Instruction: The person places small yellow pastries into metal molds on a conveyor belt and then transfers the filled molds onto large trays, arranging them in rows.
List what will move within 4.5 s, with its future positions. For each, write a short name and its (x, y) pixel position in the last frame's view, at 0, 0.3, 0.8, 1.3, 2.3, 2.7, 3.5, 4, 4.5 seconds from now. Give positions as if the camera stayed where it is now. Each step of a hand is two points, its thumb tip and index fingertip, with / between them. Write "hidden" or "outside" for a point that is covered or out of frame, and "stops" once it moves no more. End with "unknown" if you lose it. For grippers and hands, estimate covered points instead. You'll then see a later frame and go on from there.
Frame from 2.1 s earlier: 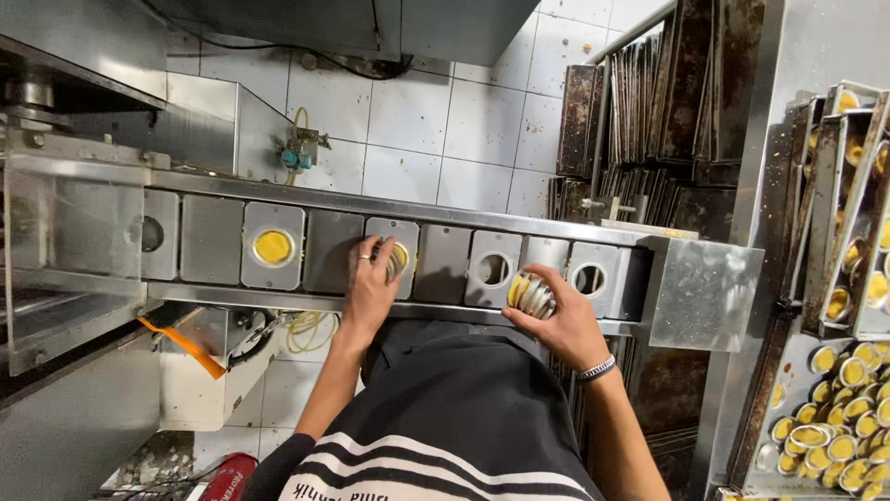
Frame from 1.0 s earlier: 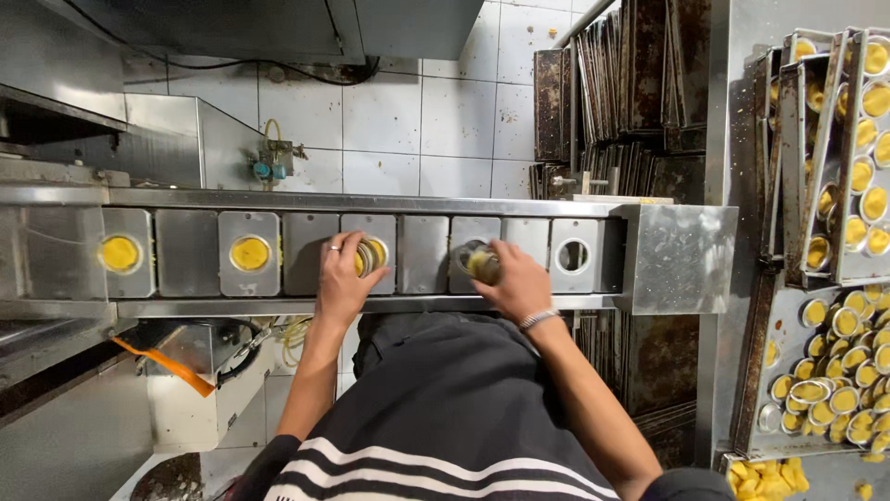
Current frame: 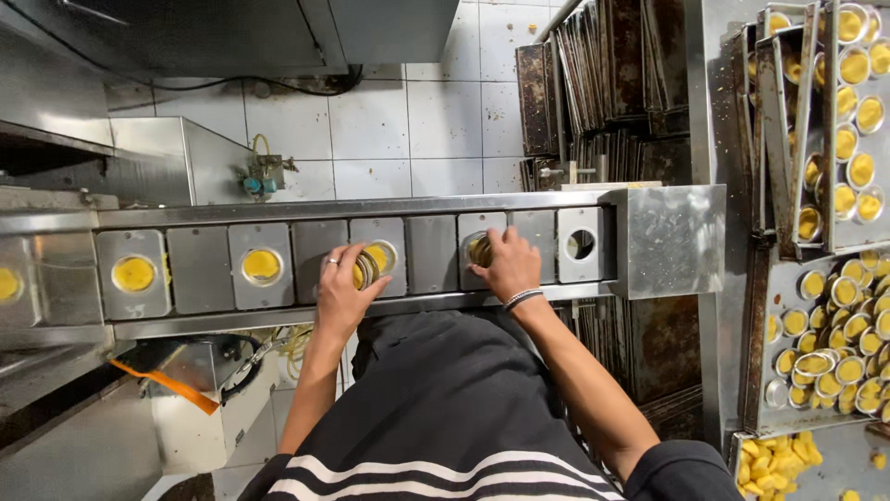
stack of pastry-filled metal molds: (363, 270) (348, 271) (311, 288) (317, 294) stops
stack of pastry-filled metal molds: (481, 250) (487, 257) (519, 251) (581, 245) (601, 250) (558, 245) (594, 244) (547, 245) (529, 265)
left hand: (388, 280)/(363, 247) (379, 280)/(348, 248) (345, 293)/(310, 263) (350, 297)/(318, 266) stops
right hand: (475, 270)/(490, 234) (468, 273)/(491, 243) (503, 265)/(531, 237) (555, 247)/(597, 237) (570, 241)/(617, 244) (528, 249)/(565, 240) (560, 234)/(607, 229) (520, 251)/(548, 227) (504, 264)/(529, 247)

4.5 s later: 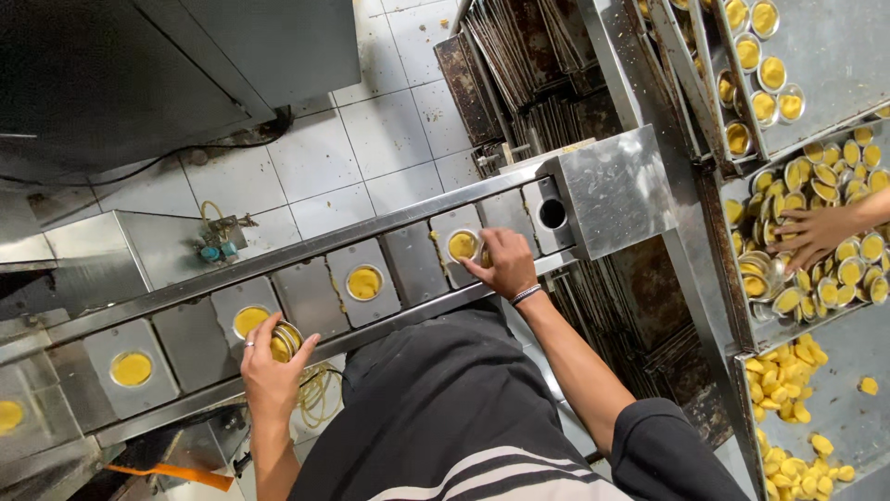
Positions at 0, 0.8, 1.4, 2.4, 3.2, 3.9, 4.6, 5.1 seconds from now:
stack of pastry-filled metal molds: (284, 342) (285, 346) (283, 340) (278, 338) (282, 332) (278, 335) (283, 331) (308, 313)
stack of pastry-filled metal molds: (485, 255) (497, 240) (535, 218) (547, 224) (504, 239) (530, 221) (541, 244) (529, 224)
left hand: (313, 338)/(280, 315) (315, 341)/(280, 318) (313, 337)/(279, 311) (311, 334)/(276, 309) (312, 330)/(280, 303) (311, 333)/(277, 306) (266, 312)/(280, 294) (294, 289)/(309, 275)
right hand: (461, 260)/(480, 237) (473, 247)/(502, 222) (504, 221)/(540, 201) (525, 231)/(553, 207) (486, 253)/(507, 224) (509, 233)/(542, 207) (514, 248)/(546, 226) (510, 236)/(545, 209)

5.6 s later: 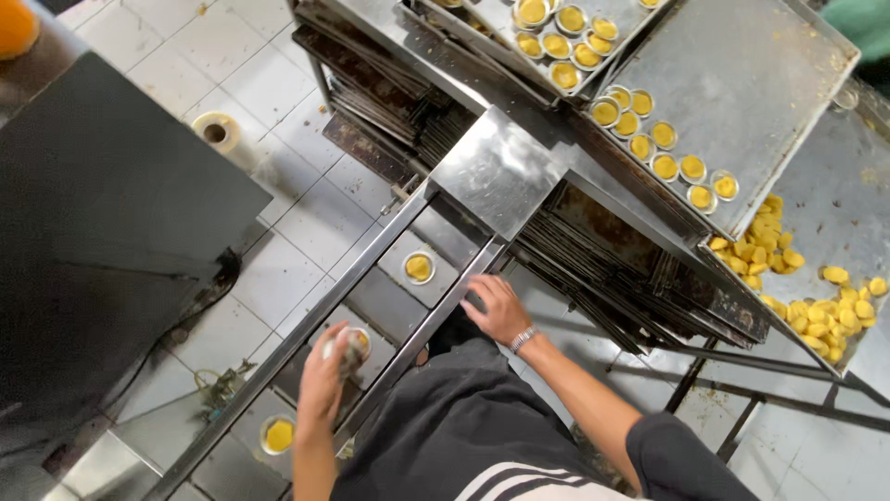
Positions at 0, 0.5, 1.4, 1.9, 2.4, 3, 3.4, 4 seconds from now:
stack of pastry-filled metal molds: (345, 349) (450, 230) (400, 306) (447, 245) (426, 265) (455, 226) (443, 228) hidden
stack of pastry-filled metal molds: hidden hidden (604, 28) (604, 28) (604, 28) (604, 28) (603, 29) (586, 58)
left hand: (345, 334)/(351, 325) (462, 241)/(455, 217) (416, 301)/(388, 281) (467, 248)/(444, 227) (453, 261)/(422, 248) (468, 219)/(436, 211) (452, 220)/(416, 220) (561, 22)/outside
right hand: (463, 304)/(466, 288) (565, 376)/(569, 373) (645, 375)/(649, 388) (616, 318)/(616, 324) (627, 298)/(628, 300) (626, 42)/(621, 36) (600, 56)/(588, 16) (588, 76)/(579, 43)

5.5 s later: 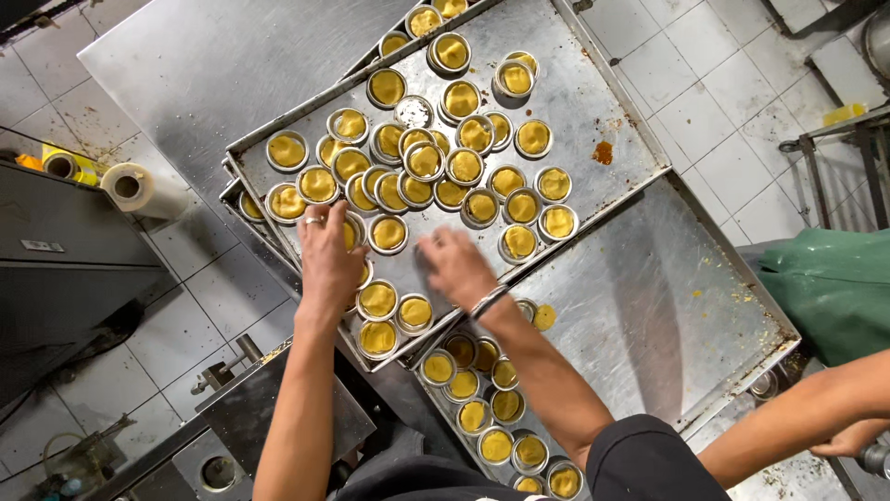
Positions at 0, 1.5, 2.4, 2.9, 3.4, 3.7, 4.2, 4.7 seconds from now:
stack of pastry-filled metal molds: (346, 234) (349, 244) (385, 285) (390, 297) (394, 299) (424, 265) (412, 240) (203, 476)
stack of pastry-filled metal molds: (437, 262) (508, 221) (507, 244) (555, 217) (516, 228) (550, 188) (478, 247) (400, 365)
left hand: (363, 253)/(344, 205) (370, 260)/(346, 211) (394, 311)/(393, 260) (391, 317)/(398, 278) (393, 320)/(400, 279) (423, 285)/(431, 242) (425, 240)/(426, 228) (191, 482)/(222, 416)
right hand: (433, 277)/(420, 245) (497, 230)/(509, 191) (496, 273)/(509, 230) (535, 235)/(571, 202) (509, 255)/(519, 206) (542, 218)/(555, 176) (454, 265)/(466, 234) (403, 338)/(372, 334)

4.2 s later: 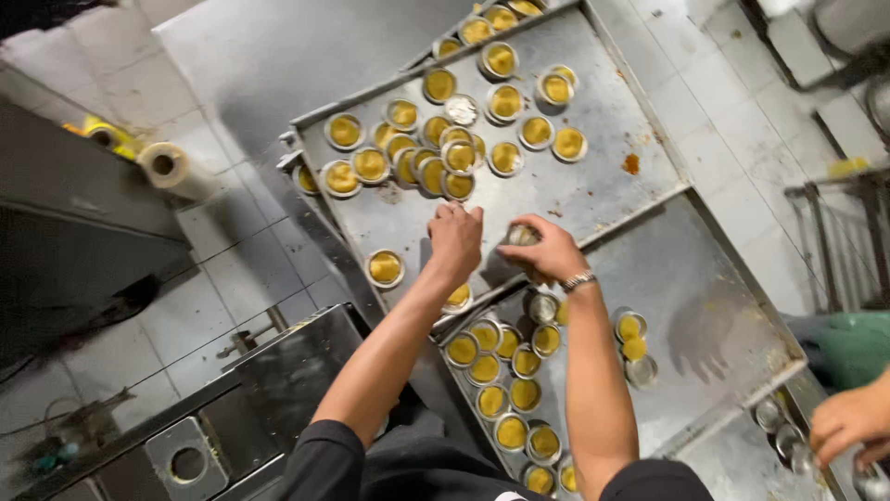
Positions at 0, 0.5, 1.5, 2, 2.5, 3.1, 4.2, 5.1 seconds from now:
stack of pastry-filled metal molds: (456, 231) (266, 403) outside outside outside outside outside outside
stack of pastry-filled metal molds: (521, 239) (444, 334) outside outside outside outside (239, 441) outside
left hand: (468, 233)/(470, 222) (258, 405)/(284, 356) outside outside outside outside outside outside
right hand: (500, 252)/(511, 228) (456, 304)/(422, 303) outside outside/(109, 498) outside outside/(124, 491) (216, 440)/(250, 414) outside/(131, 478)

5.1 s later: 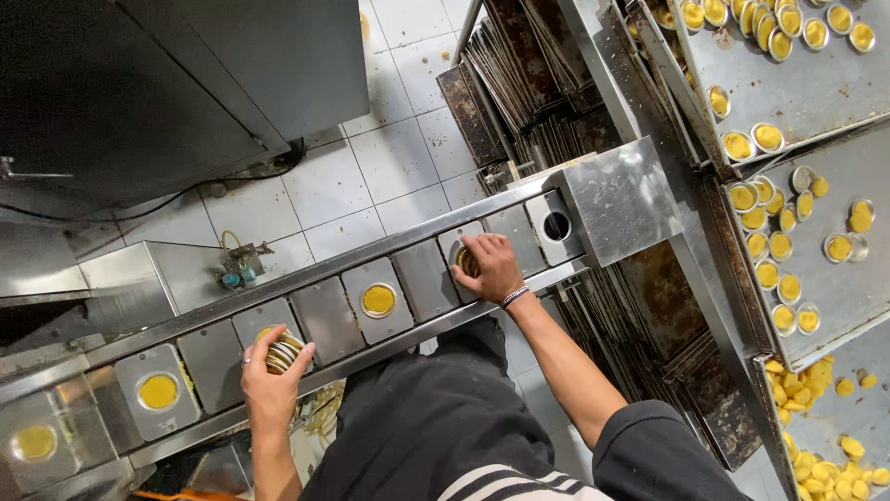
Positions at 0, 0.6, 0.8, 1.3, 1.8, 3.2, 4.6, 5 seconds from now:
stack of pastry-filled metal molds: (470, 260) (445, 279) (488, 250) (467, 269) (515, 241) (497, 251) (536, 246) (540, 233)
left hand: (309, 348)/(285, 328) (309, 356)/(285, 338) (309, 357)/(283, 337) (313, 351)/(290, 332) (309, 355)/(284, 334) (309, 347)/(285, 327) (302, 355)/(278, 336) (271, 354)/(286, 327)
right hand: (452, 268)/(461, 239) (428, 284)/(438, 258) (466, 254)/(488, 222) (451, 277)/(461, 246) (489, 241)/(514, 222) (486, 267)/(500, 240) (515, 255)/(542, 232) (516, 244)/(546, 219)

